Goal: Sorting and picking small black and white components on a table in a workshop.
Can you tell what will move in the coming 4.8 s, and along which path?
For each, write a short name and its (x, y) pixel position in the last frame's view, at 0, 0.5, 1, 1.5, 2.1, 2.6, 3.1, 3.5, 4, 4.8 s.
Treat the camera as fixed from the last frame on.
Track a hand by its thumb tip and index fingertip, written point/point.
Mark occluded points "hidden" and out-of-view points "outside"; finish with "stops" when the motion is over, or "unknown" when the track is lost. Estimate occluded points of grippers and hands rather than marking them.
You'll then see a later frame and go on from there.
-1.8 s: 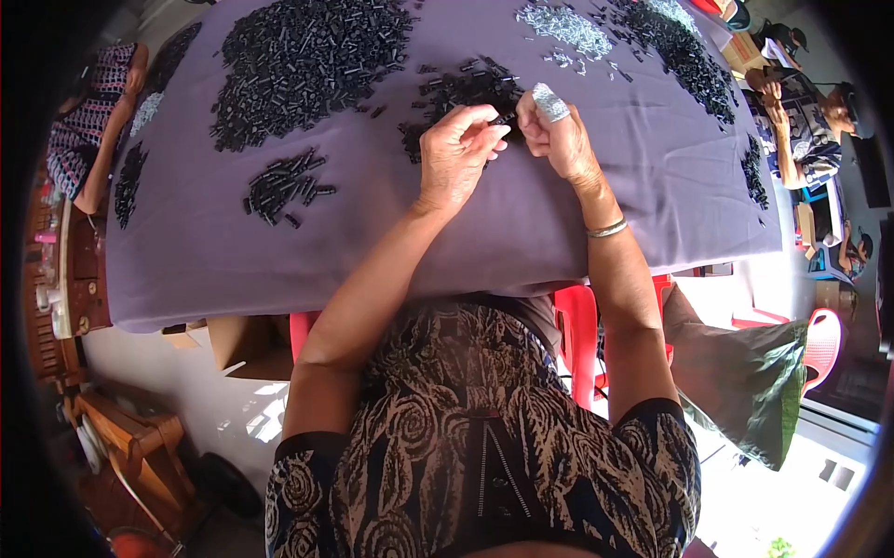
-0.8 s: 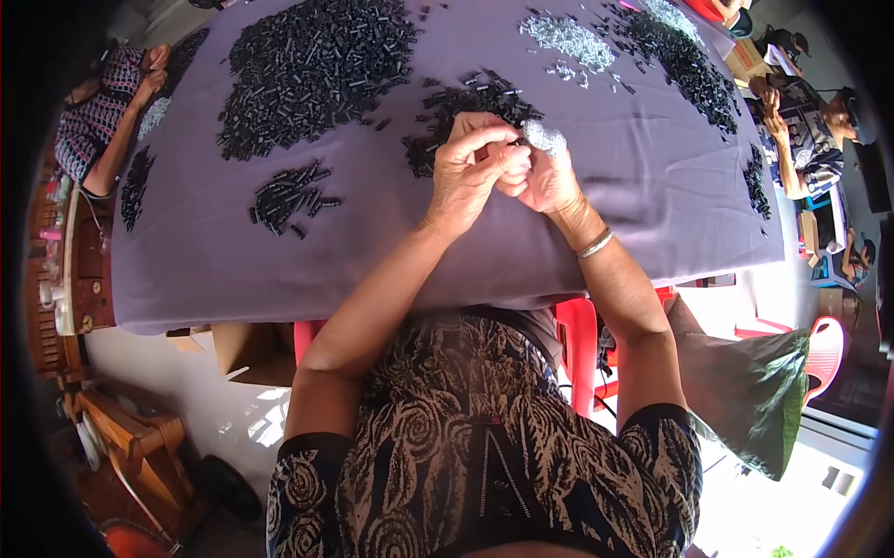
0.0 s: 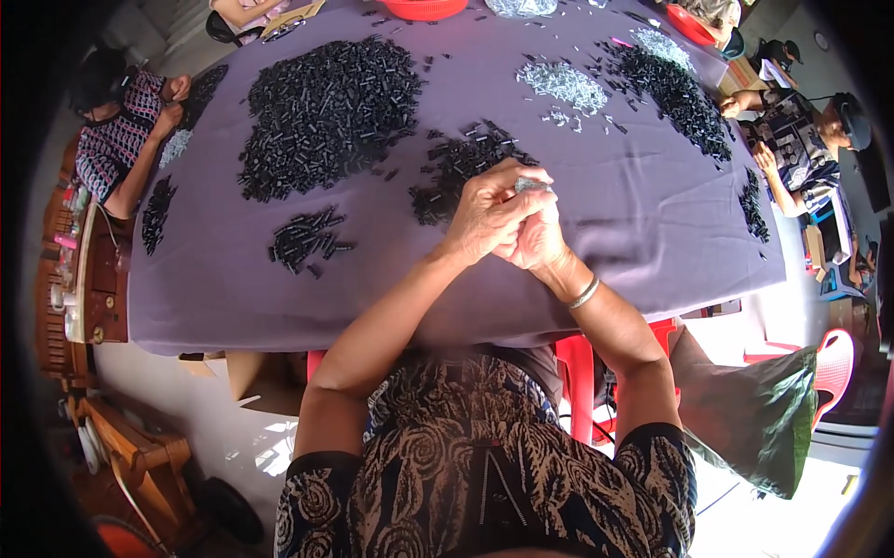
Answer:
small black plastic tube: (500, 193) (485, 196) (471, 199) (326, 212) hidden hidden hidden hidden hidden hidden
small black plastic tube: hidden hidden hidden hidden hidden hidden hidden (446, 187) (489, 196) (484, 200)
left hand: (542, 199)/(543, 182) (550, 199)/(547, 192) (468, 212)/(459, 200) (329, 219)/(321, 209) (391, 172)/(394, 164) (411, 185)/(414, 173) (411, 204)/(417, 192) (440, 196)/(444, 184) (482, 207)/(488, 192) (478, 209)/(482, 196)
right hand: (513, 182)/(502, 206) (532, 180)/(516, 199) (517, 172)/(507, 217) (550, 146)/(547, 184) (568, 136)/(564, 172) (563, 139)/(561, 177) (564, 139)/(560, 175) (576, 136)/(568, 171) (563, 189)/(560, 186) (500, 187)/(495, 186)

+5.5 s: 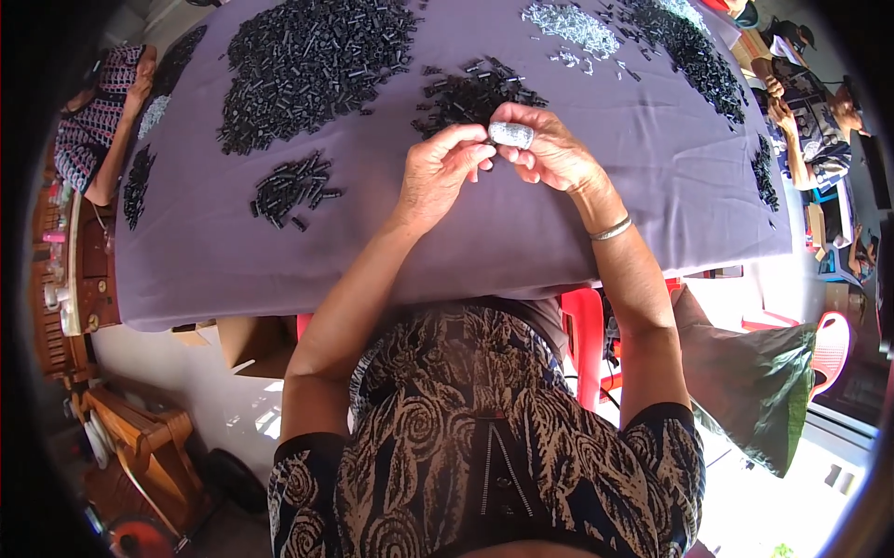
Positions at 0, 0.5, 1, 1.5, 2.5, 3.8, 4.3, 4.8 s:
small black plastic tube: (490, 141) (423, 106) (462, 127) (465, 129) (461, 127) (484, 136) (470, 128) (473, 129)
left hand: (484, 149)/(487, 133) (421, 113)/(420, 99) (459, 137)/(460, 121) (461, 137)/(464, 125) (458, 137)/(458, 121) (474, 148)/(479, 133) (466, 140)/(468, 124) (467, 139)/(470, 126)
right hand: (503, 126)/(501, 132) (598, 91)/(593, 86) (556, 125)/(554, 113) (554, 134)/(555, 127) (534, 135)/(530, 126) (514, 127)/(510, 120) (483, 115)/(472, 109) (481, 117)/(474, 115)

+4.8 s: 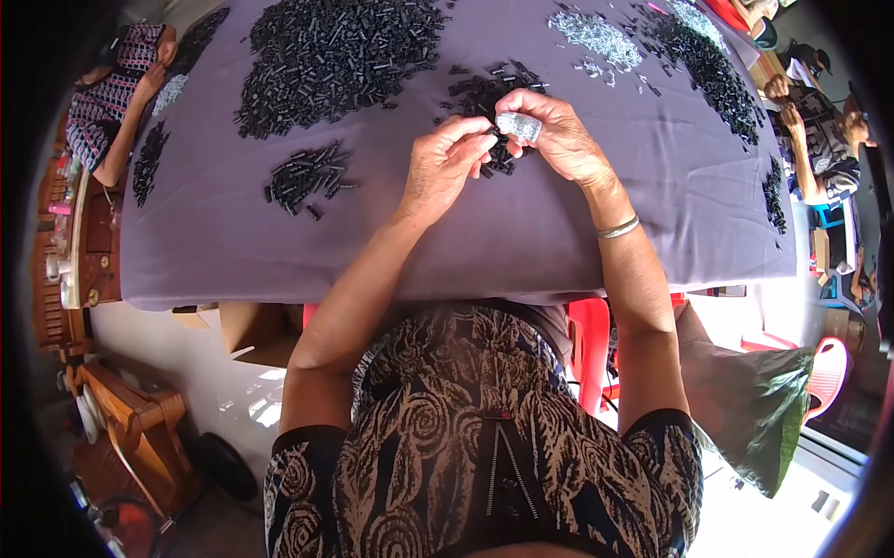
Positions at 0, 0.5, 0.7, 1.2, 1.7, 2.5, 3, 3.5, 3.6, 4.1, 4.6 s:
small bunch of long black tubes: (309, 177) (309, 177) (309, 177) (309, 177) (309, 177) (309, 177) (309, 177) (291, 178) (285, 181) (257, 206) (216, 274)
left hand: (489, 140)/(493, 128) (491, 143)/(495, 135) (491, 140)/(496, 133) (491, 137)/(495, 120) (519, 154)/(525, 117) (497, 147)/(489, 135) (357, 182)/(329, 149) (351, 150)/(344, 140) (341, 149)/(335, 143) (304, 181)/(297, 176) (239, 244)/(234, 244)
right hand: (505, 119)/(498, 117) (501, 129)/(496, 125) (500, 127)/(495, 121) (537, 93)/(503, 144) (513, 118)/(514, 149) (514, 121)/(509, 153) (547, 97)/(555, 128) (536, 109)/(536, 126) (535, 111)/(534, 125) (534, 114)/(534, 127) (540, 111)/(543, 124)

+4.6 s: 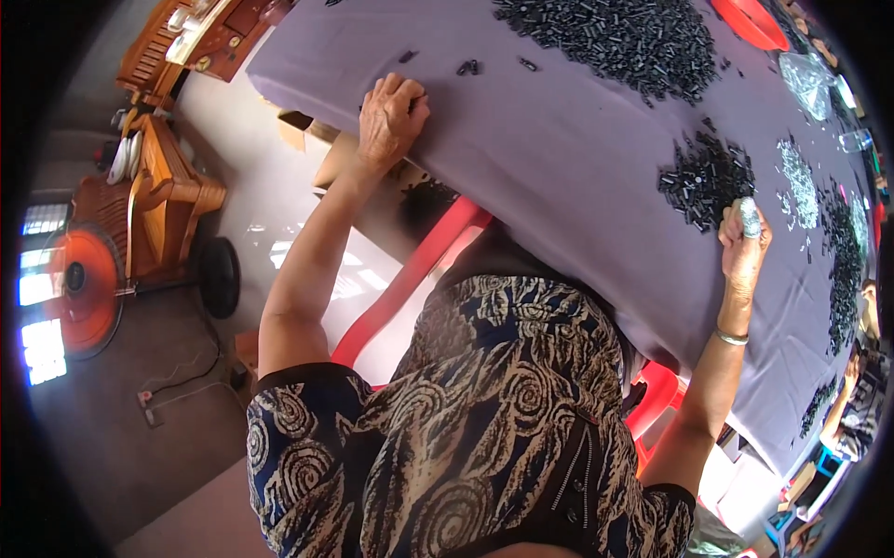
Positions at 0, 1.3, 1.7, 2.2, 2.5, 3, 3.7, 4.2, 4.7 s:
left hand: (424, 100)/(419, 96) (513, 73)/(487, 29) (534, 64)/(506, 40) (433, 70)/(428, 67) (371, 110)/(367, 110) (504, 112)/(504, 106) (686, 164)/(689, 158) (663, 186)/(670, 166) (687, 171)/(691, 162)
right hand: (746, 207)/(739, 218) (741, 210)/(734, 204) (736, 207)/(732, 199) (735, 205)/(729, 205) (754, 209)/(749, 213) (744, 200)/(747, 201) (711, 208)/(707, 193) (748, 203)/(754, 194) (801, 249)/(803, 242)

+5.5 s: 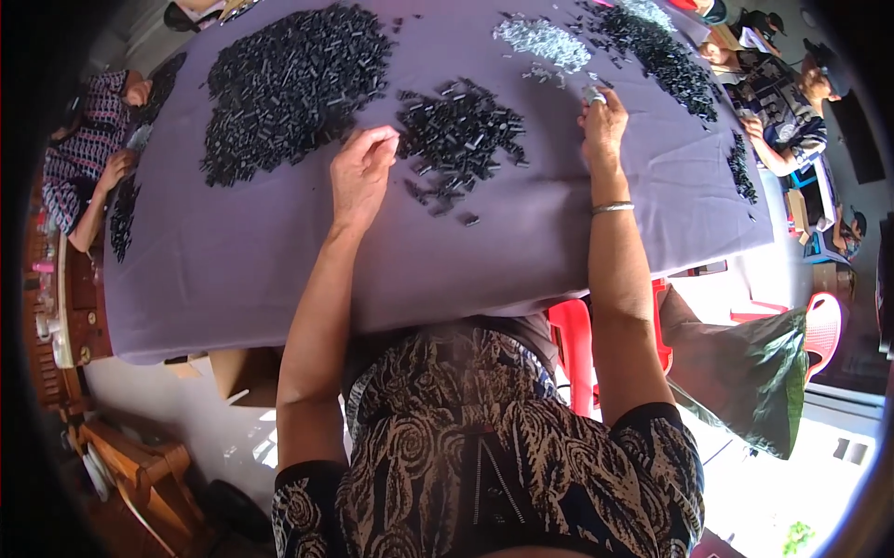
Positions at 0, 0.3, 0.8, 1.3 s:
right hand: (589, 96)/(583, 89) (570, 86)/(585, 90) (493, 63)/(528, 57) (518, 79)/(526, 74)

